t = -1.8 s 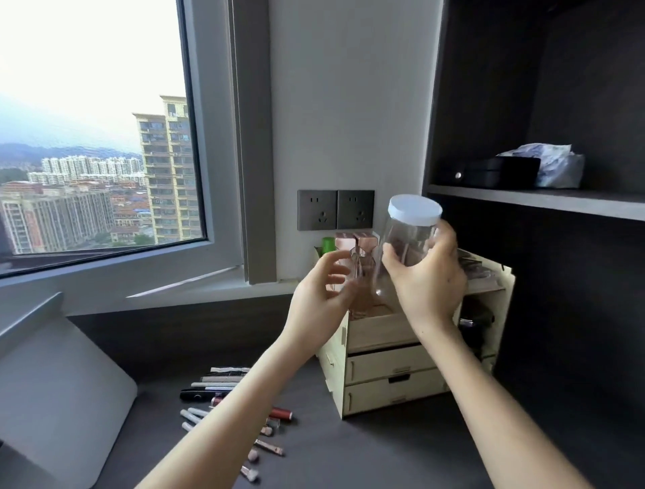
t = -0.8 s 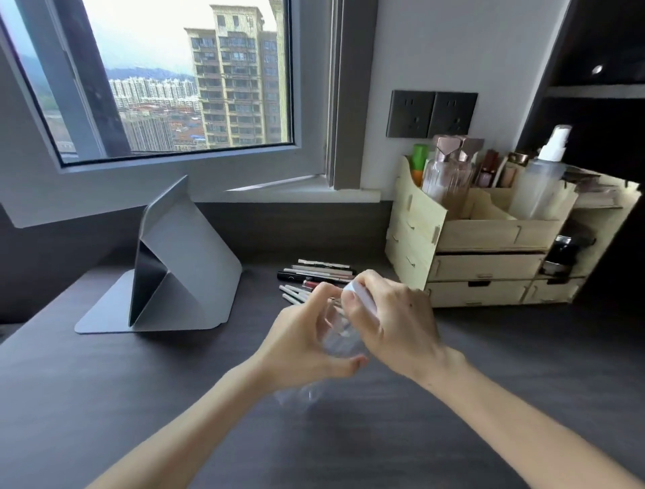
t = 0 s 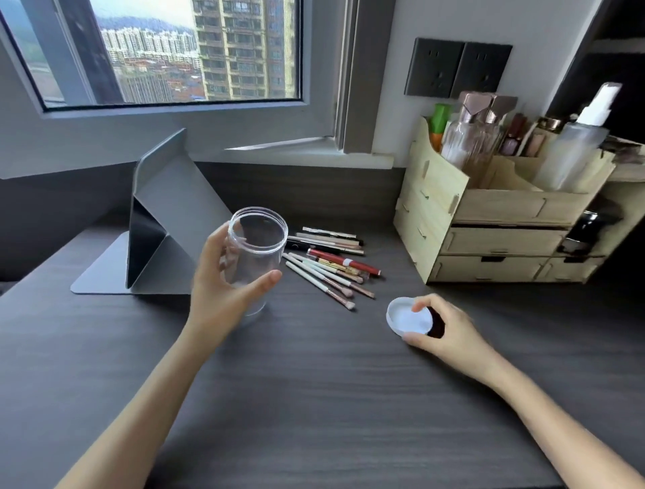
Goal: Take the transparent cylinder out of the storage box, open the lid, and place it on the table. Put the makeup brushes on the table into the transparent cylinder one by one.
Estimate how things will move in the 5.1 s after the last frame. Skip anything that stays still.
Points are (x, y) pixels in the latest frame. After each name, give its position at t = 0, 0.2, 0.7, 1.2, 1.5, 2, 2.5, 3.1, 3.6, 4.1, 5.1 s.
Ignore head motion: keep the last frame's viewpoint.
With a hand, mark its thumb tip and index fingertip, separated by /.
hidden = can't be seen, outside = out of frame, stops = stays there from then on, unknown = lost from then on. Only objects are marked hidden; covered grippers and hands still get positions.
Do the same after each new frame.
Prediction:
transparent cylinder jar: (252, 264) (252, 259) (266, 273) (279, 284) (269, 273) (271, 273) (276, 282) (269, 275) (267, 273) (276, 284) (271, 278)
white round lid: (409, 317) (396, 311) stops
white makeup brush: (319, 284) (319, 284) (312, 278) (283, 296) (269, 291) (268, 290) hidden hidden hidden hidden hidden
white makeup brush: (317, 274) (317, 274) (317, 274) (317, 274) (317, 274) (326, 251) (283, 295) hidden hidden hidden hidden
white makeup brush: (339, 279) (339, 279) (339, 279) (339, 279) (339, 279) (339, 279) (339, 279) (316, 305) (349, 253) (275, 304) hidden
white makeup brush: (328, 268) (328, 268) (328, 268) (328, 268) (328, 268) (328, 268) (328, 268) (328, 268) (328, 268) (330, 260) (335, 242)
left hand: (288, 276)/(246, 224) (278, 280)/(239, 228) (285, 291)/(254, 236) (291, 300)/(271, 247) (284, 293)/(256, 240) (282, 291)/(256, 238) (286, 301)/(265, 245) (281, 289)/(254, 241) (280, 287)/(254, 241) (290, 296)/(267, 247) (282, 293)/(255, 247)
right hand: (403, 338)/(410, 317) (375, 311)/(380, 296) (354, 291)/(356, 293) (310, 295)/(313, 294) (345, 267)/(346, 280) (369, 259)/(364, 264) (316, 286)/(316, 292) (325, 311)/(332, 305) (382, 267)/(375, 271) (296, 286)/(296, 287) (377, 252)/(373, 259)

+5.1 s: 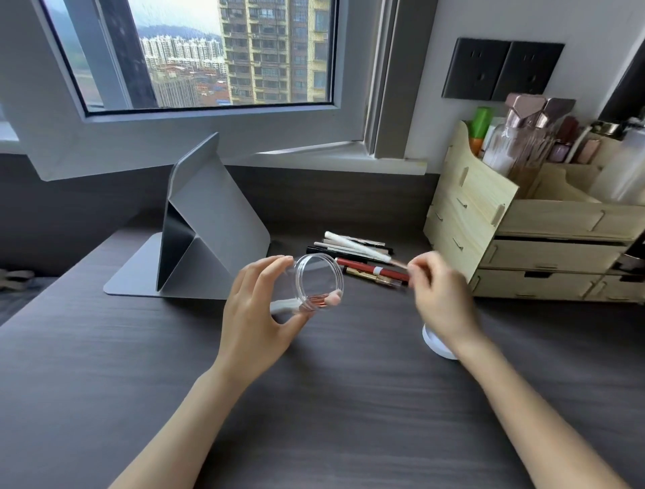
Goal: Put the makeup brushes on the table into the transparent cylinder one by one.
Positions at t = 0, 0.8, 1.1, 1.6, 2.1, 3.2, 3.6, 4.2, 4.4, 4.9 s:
transparent cylinder jar: (301, 287) (309, 293) (299, 285) (297, 282) (310, 298) (300, 286) (309, 295) (295, 279) (293, 277) (301, 284)
gold makeup pencil: (371, 277) (371, 277) (371, 277) (373, 273) (311, 298) (298, 290) hidden hidden hidden hidden
red makeup tube with white band: (375, 270) (375, 270) (375, 270) (375, 270) (375, 270) (398, 270) (337, 293) (293, 288) (288, 287) (296, 292)
thick black makeup pen: (337, 254) (337, 254) (337, 254) (337, 254) (337, 254) (337, 254) (337, 254) (346, 277) (344, 279) (378, 252)
left hand: (312, 303)/(287, 255) (319, 306)/(294, 260) (310, 299)/(283, 255) (311, 294)/(281, 254) (320, 308)/(306, 265) (312, 300)/(289, 256) (322, 308)/(300, 263) (312, 293)/(281, 251) (311, 292)/(278, 249) (318, 299)/(287, 255)
right hand: (413, 264)/(408, 271) (383, 269)/(373, 273) (385, 277)/(393, 269) (414, 290)/(409, 289) (334, 296)/(349, 292) (443, 266)/(434, 270) (381, 283)/(375, 283) (355, 274)/(360, 262) (351, 275)/(354, 269) (417, 263)/(411, 265)

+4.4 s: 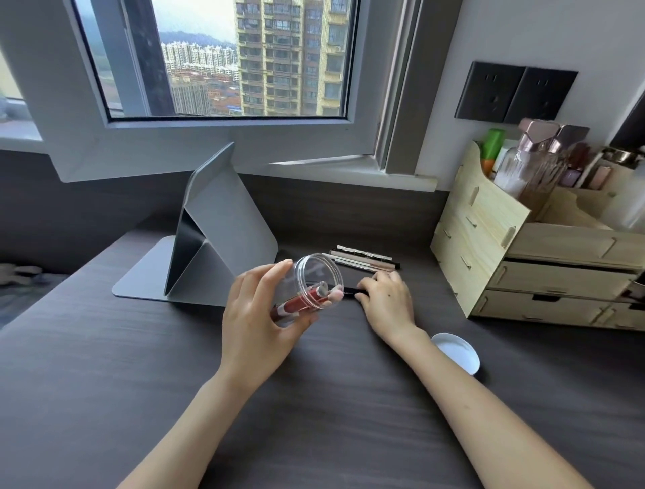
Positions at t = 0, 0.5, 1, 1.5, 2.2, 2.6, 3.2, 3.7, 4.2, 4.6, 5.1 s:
transparent cylinder jar: (302, 289) (310, 296) (320, 313) (325, 308) (316, 301) (315, 303) (312, 296) (312, 296) (311, 297) (315, 306) (313, 297)
red makeup tube with white band: (300, 301) (309, 307) (327, 328) (326, 320) (315, 318) (314, 321) (307, 312) (306, 312) (309, 317) (314, 325) (310, 314)
thick black makeup pen: (352, 292) (392, 271) (329, 312) (323, 307) hidden hidden hidden hidden hidden hidden hidden
slim silver makeup pencil: (356, 265) (356, 265) (356, 265) (356, 265) (420, 271) (342, 292) hidden hidden hidden hidden hidden
thin white makeup brush: (362, 260) (362, 260) (362, 260) (362, 260) (362, 260) (362, 260) (362, 260) (353, 265) (386, 293) (326, 312) hidden
pale pink makeup pencil: (364, 258) (364, 258) (364, 258) (364, 258) (364, 258) (364, 258) (364, 258) (364, 258) (364, 258) (364, 258) (355, 281)
left hand: (319, 305)/(289, 261) (326, 312)/(298, 267) (333, 327)/(319, 279) (330, 321)/(319, 277) (323, 319)/(307, 270) (324, 321)/(305, 271) (327, 312)/(299, 263) (325, 311)/(299, 263) (327, 314)/(301, 265) (330, 322)/(308, 271) (327, 314)/(302, 264)
right hand: (357, 288)/(361, 282) (427, 281)/(421, 284) (341, 300)/(353, 304) (395, 269)/(406, 268) (466, 253)/(472, 255) (356, 286)/(361, 282) (397, 258)/(390, 255) (384, 267)/(387, 272) (439, 269)/(439, 285) (334, 303)/(346, 305) (371, 285)/(377, 275)

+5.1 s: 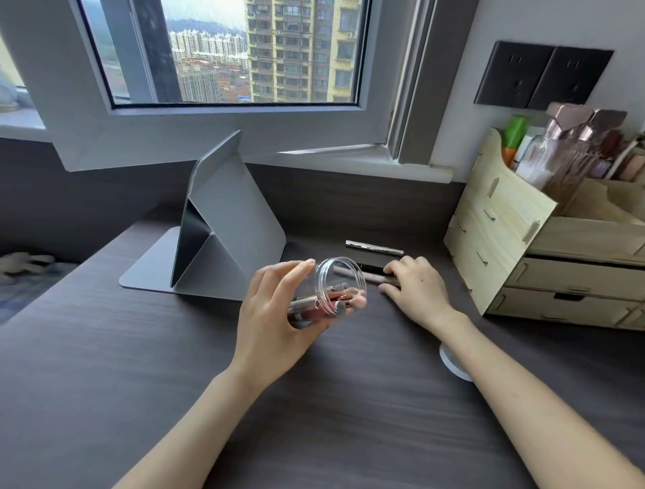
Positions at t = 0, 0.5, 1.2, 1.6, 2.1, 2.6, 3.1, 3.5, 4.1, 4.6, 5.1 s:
red makeup tube with white band: (317, 313) (316, 312) (325, 321) (323, 315) (318, 312) (320, 316) (317, 313) (318, 313) (316, 312) (326, 323) (317, 311)
pale pink makeup pencil: (365, 275) (363, 264) (337, 294) (324, 294) (318, 292) hidden hidden hidden hidden hidden hidden
slim black makeup pencil: (371, 268) (371, 268) (371, 268) (371, 268) (384, 264) hidden (316, 308) (309, 296) (315, 304) hidden hidden
shiny patterned makeup pen: (375, 247) (375, 247) (375, 247) (375, 247) (375, 247) (375, 247) (375, 247) (375, 247) (406, 231) (348, 283) (321, 284)
left hand: (335, 310)/(310, 258) (332, 310)/(308, 257) (338, 321)/(321, 267) (338, 314)/(313, 261) (335, 312)/(308, 259) (342, 315)/(314, 260) (338, 313)/(307, 257) (338, 313)/(308, 257) (336, 314)/(307, 259) (341, 324)/(320, 266) (336, 314)/(305, 258)
right hand: (381, 280)/(388, 269) (383, 265)/(388, 269) (339, 286)/(357, 285) (403, 258)/(398, 255) (410, 269)/(407, 272) (413, 280)/(406, 279) (372, 251)/(364, 259) (389, 254)/(393, 240) (427, 257)/(419, 256) (361, 283)/(374, 278) (421, 303)/(421, 299)

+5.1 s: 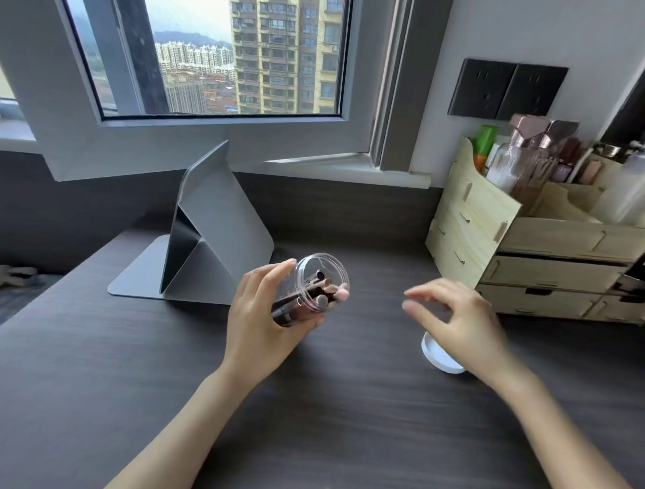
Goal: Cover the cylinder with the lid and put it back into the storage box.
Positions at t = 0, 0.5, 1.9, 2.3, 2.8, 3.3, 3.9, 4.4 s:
transparent cylinder jar: (306, 290) (310, 288) (347, 363) (351, 353) (387, 311) (571, 195) (607, 179) (584, 184)
white round lid: (442, 354) (454, 336) (524, 372) hidden hidden outside outside outside
left hand: (322, 312)/(292, 260) (329, 315)/(302, 258) (399, 375)/(387, 323) (401, 367)/(397, 295) (430, 319)/(405, 266) (628, 190)/(576, 129) (615, 171)/(606, 101) (556, 161)/(585, 124)
right hand: (401, 299)/(402, 296) (415, 342)/(435, 301) (392, 289)/(392, 299) (414, 298)/(377, 264) (423, 270)/(408, 220) (531, 241)/(594, 165) (562, 202)/(622, 163) (550, 202)/(598, 202)

